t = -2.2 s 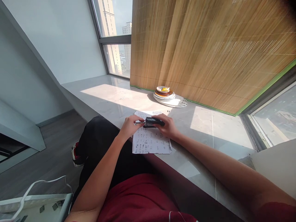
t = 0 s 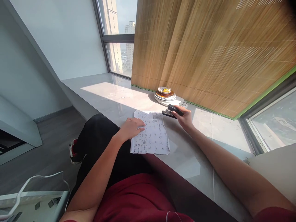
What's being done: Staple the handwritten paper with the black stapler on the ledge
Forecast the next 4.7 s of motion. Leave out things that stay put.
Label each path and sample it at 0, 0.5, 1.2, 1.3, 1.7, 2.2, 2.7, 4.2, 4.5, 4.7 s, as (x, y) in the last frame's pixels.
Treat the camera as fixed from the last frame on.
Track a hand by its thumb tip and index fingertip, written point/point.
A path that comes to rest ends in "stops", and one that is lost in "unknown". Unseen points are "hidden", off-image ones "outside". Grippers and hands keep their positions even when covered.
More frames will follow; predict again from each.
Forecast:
black stapler: (173, 112) (167, 118) (158, 119) (158, 119) (158, 120) (157, 120) (172, 113) hidden hidden (150, 118)
handwritten paper: (150, 134) (146, 138) (146, 139) (146, 139) (146, 139) (146, 139) (146, 139) (139, 128) (135, 128) (143, 132)
left hand: (144, 127)/(146, 126) (153, 132)/(155, 124) (153, 134)/(157, 126) (153, 134)/(158, 126) (153, 134)/(158, 127) (153, 134)/(158, 127) (154, 134)/(158, 127) (125, 111)/(128, 116) (121, 110)/(125, 114) (125, 111)/(128, 116)
right hand: (170, 111)/(170, 106) (165, 119)/(163, 114) (160, 120)/(153, 116) (160, 120)/(153, 116) (159, 120)/(153, 115) (160, 120)/(152, 117) (170, 112)/(167, 107) unknown

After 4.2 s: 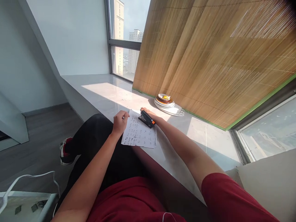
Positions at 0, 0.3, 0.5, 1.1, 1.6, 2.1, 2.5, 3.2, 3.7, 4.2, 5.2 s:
black stapler: hidden hidden (149, 123) (161, 125) (156, 125) (155, 125) (154, 124) (155, 121) (152, 125) (157, 120) (152, 122)
handwritten paper: (140, 131) (137, 131) (143, 135) (157, 138) stops
left hand: (127, 113)/(130, 118) (124, 112)/(127, 116) (128, 113)/(130, 118) (146, 132)/(149, 128) (145, 131)/(145, 123) (143, 130)/(144, 122) (143, 130)/(143, 121) (139, 118)/(139, 113) (137, 120)/(138, 116) (132, 116)/(133, 112) (154, 129)/(154, 128)

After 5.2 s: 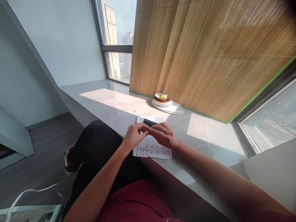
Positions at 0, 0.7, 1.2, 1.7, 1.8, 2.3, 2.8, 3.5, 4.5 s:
left hand: (151, 131)/(151, 130) (128, 122)/(130, 122) (133, 115)/(137, 113) (131, 118)/(135, 117) (131, 119)/(135, 117) (131, 119)/(133, 120) (131, 122)/(133, 121) (130, 123)/(132, 121) (133, 121)/(135, 121)
right hand: (151, 133)/(146, 131) (168, 120)/(169, 122) (168, 120)/(167, 119) (167, 120)/(165, 116) (167, 119)/(165, 115) (153, 128)/(152, 123) (152, 130)/(150, 123) stops

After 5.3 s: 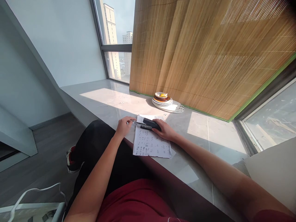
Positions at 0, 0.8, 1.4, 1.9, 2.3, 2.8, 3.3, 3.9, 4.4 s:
strip of staples: (130, 121) (132, 122) (133, 123) (133, 123) (133, 124) (138, 123) (137, 122) hidden hidden
left hand: (131, 121)/(137, 120) (136, 121)/(138, 121) (131, 137)/(135, 133) (134, 131)/(133, 132) (137, 124)/(138, 125) (137, 123)/(140, 123) (137, 123)/(141, 121) (134, 123)/(139, 122) (136, 124)/(139, 125)

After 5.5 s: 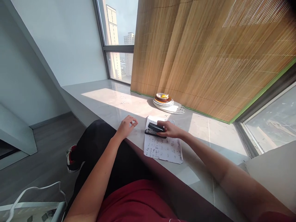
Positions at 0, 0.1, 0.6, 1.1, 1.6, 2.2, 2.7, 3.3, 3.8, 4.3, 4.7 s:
black stapler: (156, 130) (161, 130) (163, 130) (135, 124) (150, 127) (152, 129) (151, 127) (152, 127) (151, 126) (151, 124) (148, 126)
handwritten paper: (162, 141) (168, 141) (168, 139) (140, 133) (155, 137) stops
left hand: (137, 122)/(137, 123) (137, 122)/(137, 124) (133, 118)/(135, 121) (120, 114)/(122, 118) (132, 119)/(134, 123) (144, 137)/(144, 128) (141, 135)/(144, 126) (141, 134)/(144, 124) (142, 136)/(142, 123) (140, 125)/(136, 113) (133, 119)/(139, 119)
right hand: (158, 134)/(160, 131) (161, 133)/(165, 130) (162, 120)/(161, 116) (133, 116)/(132, 111) (146, 119)/(145, 114) (157, 115)/(155, 119) (155, 130)/(155, 126) (162, 122)/(168, 128) (160, 121)/(162, 126) (154, 127)/(153, 124) (155, 131)/(147, 129)

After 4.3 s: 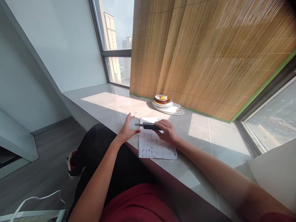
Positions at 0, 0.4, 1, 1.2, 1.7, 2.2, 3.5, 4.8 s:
strip of staples: hidden hidden (135, 126) (129, 124) hidden hidden hidden hidden
left hand: (139, 128)/(135, 116) (132, 122)/(138, 122) (135, 125)/(137, 123) (131, 123)/(133, 120) (147, 126)/(144, 125) (151, 130)/(146, 128) (137, 116)/(140, 112) (132, 120)/(133, 125)
right hand: (154, 129)/(152, 126) (154, 133)/(147, 132) (155, 132)/(147, 131) (154, 126)/(152, 123) (149, 131)/(148, 123) (149, 133)/(145, 131) (174, 121)/(168, 118) (154, 127)/(152, 125)

